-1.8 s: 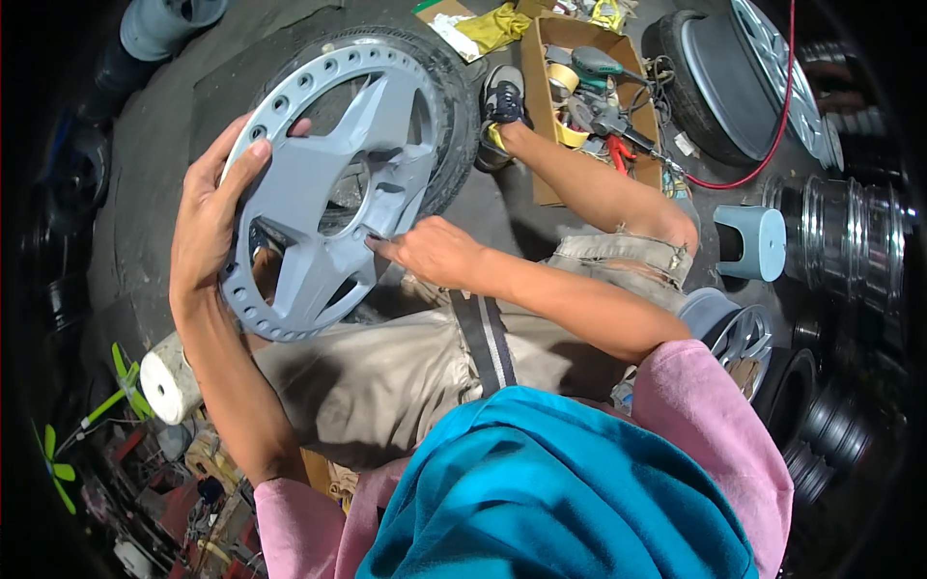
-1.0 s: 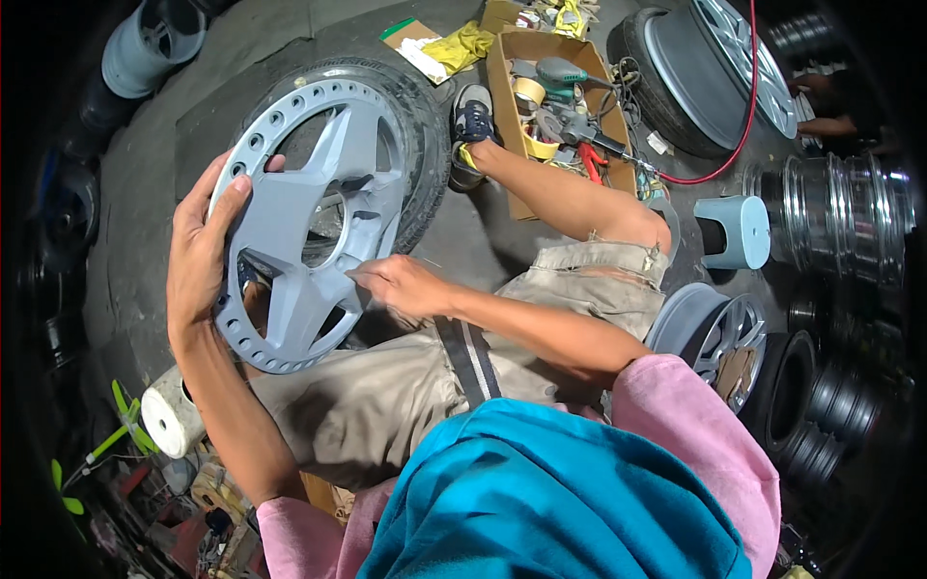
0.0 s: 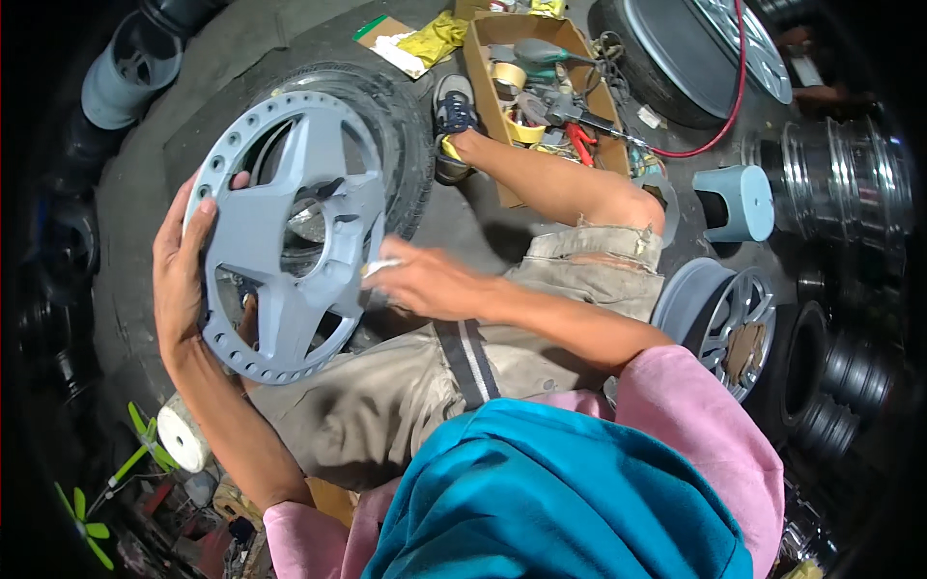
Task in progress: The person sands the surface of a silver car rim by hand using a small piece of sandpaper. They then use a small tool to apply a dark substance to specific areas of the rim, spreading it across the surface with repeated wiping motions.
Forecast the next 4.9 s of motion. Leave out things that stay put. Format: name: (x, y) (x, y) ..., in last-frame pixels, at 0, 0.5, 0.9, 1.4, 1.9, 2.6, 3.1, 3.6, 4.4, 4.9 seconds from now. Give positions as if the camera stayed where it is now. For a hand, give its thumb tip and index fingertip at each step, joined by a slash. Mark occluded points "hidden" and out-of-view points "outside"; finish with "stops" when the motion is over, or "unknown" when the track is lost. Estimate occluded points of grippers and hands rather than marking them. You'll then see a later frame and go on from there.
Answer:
silver five-spoke rim face: (290, 234) (306, 228) (325, 209) (315, 205) (301, 210) (263, 273) (263, 285) (265, 282) (265, 277) (272, 273)
small tan sandpaper piece: (380, 268) (278, 154) (269, 164) (239, 168) (246, 138) (218, 238) stops
small blade tool with taped handle: hidden hidden hidden hidden hidden (396, 260) (383, 271) (382, 274) (386, 267) (381, 277)
left hand: (215, 191)/(219, 156) (263, 174)/(262, 166) (238, 172)/(229, 186) (210, 180)/(209, 187) (212, 152)/(212, 162) (196, 253)/(199, 262) (197, 256)/(200, 263) stops
right hand: (388, 283)/(378, 276) (299, 131)/(312, 135) (715, 131)/(706, 125) (640, 170)/(642, 179) (693, 187)/(694, 195) (369, 267)/(373, 252) (360, 276)/(362, 267) (357, 276)/(359, 269) (360, 266)/(364, 267) (357, 276)/(364, 270)

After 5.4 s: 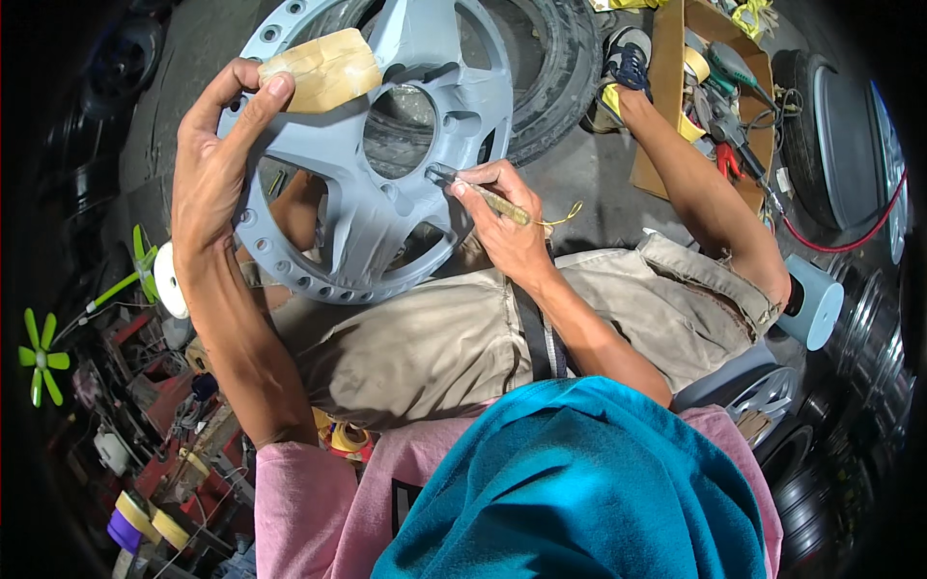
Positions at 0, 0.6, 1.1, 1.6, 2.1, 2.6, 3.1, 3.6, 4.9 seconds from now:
small tan sandpaper piece: (323, 71) (321, 72) (327, 75) (334, 78) (328, 64) (327, 64) (340, 64) (347, 70) (320, 61)
small blade tool with taped handle: (488, 197) (486, 199) (488, 192) (476, 216) (515, 144) (507, 146) (516, 145) (528, 143) (498, 140)
right hand: (458, 187)/(467, 184) (457, 191)/(465, 186) (462, 187)/(474, 183) (461, 199)/(471, 196) (489, 134)/(496, 134) (483, 131)/(493, 128) (486, 130)/(495, 137) (497, 127)/(501, 130) (472, 125)/(479, 127)

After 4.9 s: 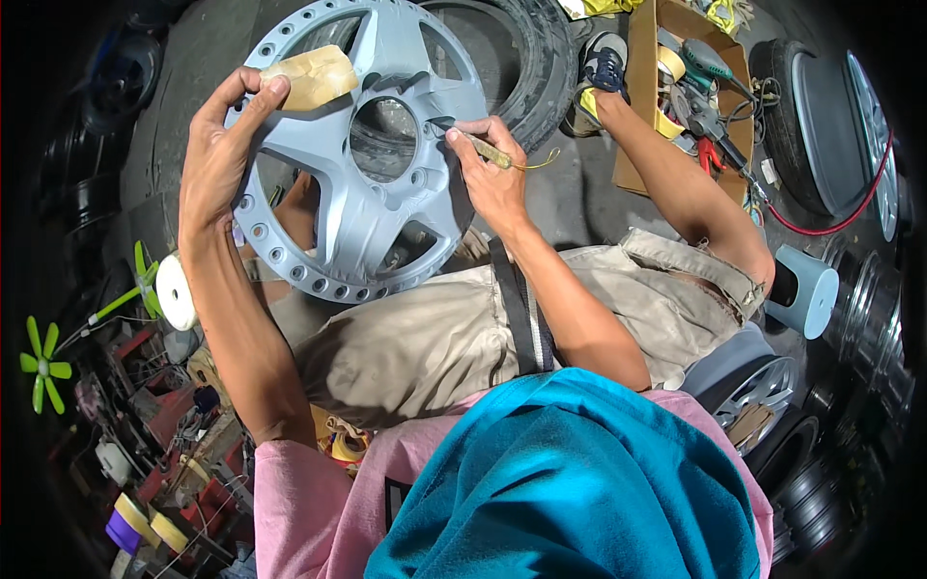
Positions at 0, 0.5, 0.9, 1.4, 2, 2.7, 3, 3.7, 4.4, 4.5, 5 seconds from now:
small tan sandpaper piece: (311, 78) (310, 79) (309, 81) (309, 80) (313, 81) (317, 82) (321, 79) (293, 89) (295, 89) stops
small blade tool with taped handle: (478, 146) (484, 147) (485, 142) (489, 141) (486, 141) (481, 149) (495, 140) (438, 107) (438, 102) (444, 101) (451, 95)
left hand: (283, 83)/(274, 98) (283, 86)/(271, 101) (285, 87)/(275, 100) (285, 85)/(275, 101) (287, 84)/(276, 101) (290, 85)/(280, 103) (297, 85)/(281, 101) (267, 89)/(257, 109) (270, 89)/(260, 109) stops
right hand: (453, 134)/(460, 135) (454, 138)/(456, 137) (456, 140)/(461, 135) (462, 140)/(466, 136) (459, 134)/(465, 128) (462, 140)/(472, 137) (468, 132)/(472, 135) (413, 101)/(422, 99) (404, 102)/(410, 99) (409, 101)/(412, 99) (420, 92)/(424, 86)

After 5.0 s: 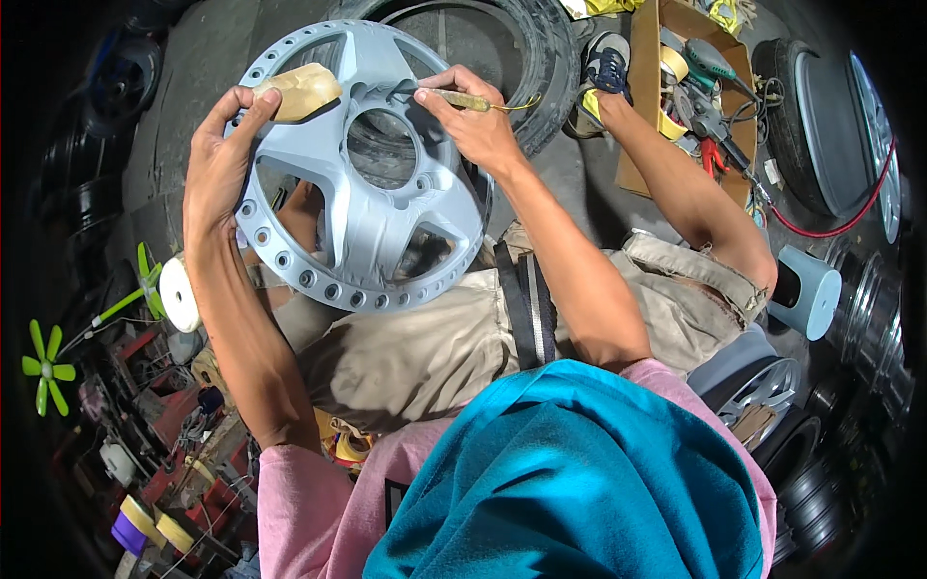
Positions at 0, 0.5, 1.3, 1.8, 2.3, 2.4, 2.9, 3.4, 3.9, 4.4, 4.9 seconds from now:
small tan sandpaper piece: (300, 91) (300, 93) (315, 95) (305, 91) (297, 88) (295, 82) (288, 82) (288, 90) (290, 96) (287, 104) (289, 107)
small blade tool with taped handle: (453, 98) (442, 107) (463, 106) (472, 104) (465, 108) (451, 111) (400, 109) (387, 110) (405, 119) (414, 129) (382, 139)
left hand: (274, 92)/(267, 112) (277, 94)/(269, 111) (296, 95)/(284, 117) unknown
right hand: (421, 96)/(425, 89) (422, 99)/(426, 92) (440, 102)/(448, 100) (438, 101)/(443, 100) (433, 103)/(438, 101) (415, 108)/(420, 104) (377, 106)/(388, 99) (369, 102)/(380, 98) (376, 113)/(386, 111) (398, 131)/(400, 120) (387, 143)/(387, 127)

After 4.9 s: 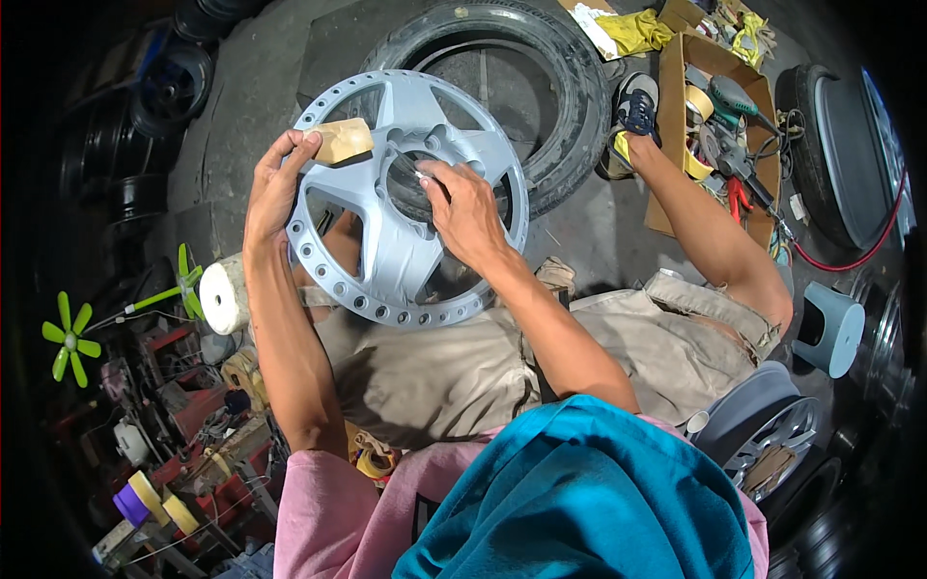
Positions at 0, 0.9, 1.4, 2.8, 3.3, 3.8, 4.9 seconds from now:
silver five-spoke rim face: (407, 195) (411, 195) (411, 198) (399, 196) (399, 194) (417, 196) (465, 178)
small tan sandpaper piece: (340, 140) (338, 146) (338, 150) (362, 130) (368, 126) (417, 144) (459, 324)
small blade tool with taped handle: (424, 177) (404, 152) (393, 158) (435, 138) hidden hidden hidden
left hand: (317, 133)/(313, 144) (315, 139)/(310, 150) (316, 142)/(310, 155) (344, 119)/(339, 133) (351, 115)/(343, 130) (400, 140)/(375, 149) (425, 333)/(417, 336)
right hand: (429, 181)/(429, 166) (430, 173)/(419, 156) (402, 168)/(397, 160) (444, 134)/(440, 128) (445, 134)/(444, 128) (557, 96)/(561, 129) (483, 51)/(489, 89)

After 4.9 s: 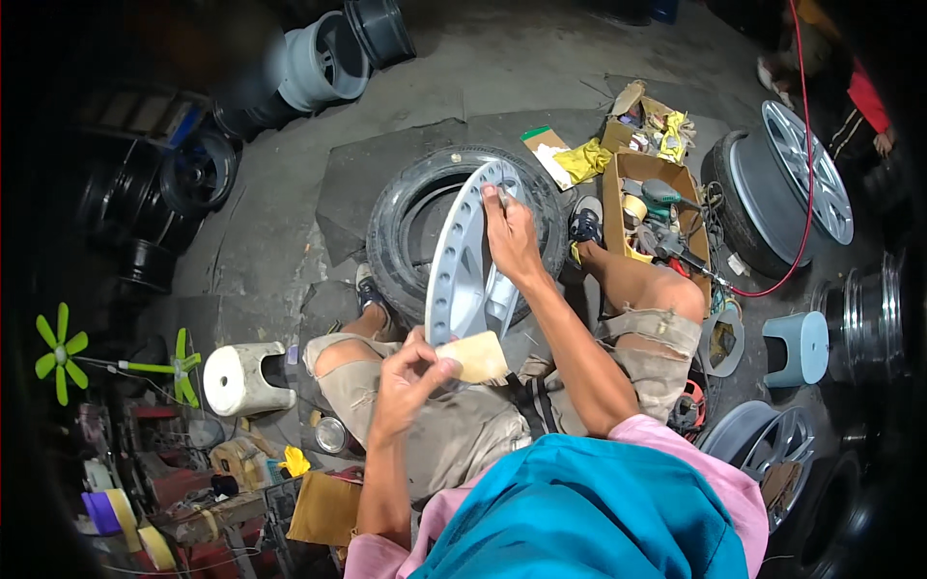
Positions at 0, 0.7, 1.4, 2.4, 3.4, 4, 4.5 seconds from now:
silver five-spoke rim face: (475, 261) (439, 299) (438, 278) (429, 292) (427, 300) stops
small tan sandpaper piece: (472, 358) (421, 244) (421, 211) (378, 226) (372, 246) stops
small blade tool with taped handle: hidden hidden (511, 267) (497, 277) (446, 277) (444, 281) (434, 275)
left hand: (448, 364)/(441, 369) (398, 246)/(398, 256) (402, 207)/(398, 214) (359, 225)/(365, 229) (352, 243)/(355, 248) stops
right hand: (486, 185)/(485, 211) (517, 225)/(515, 238) (524, 270)/(522, 268) (502, 258)/(499, 265) (428, 274)/(427, 268) (429, 278)/(429, 273) (418, 273)/(419, 271)

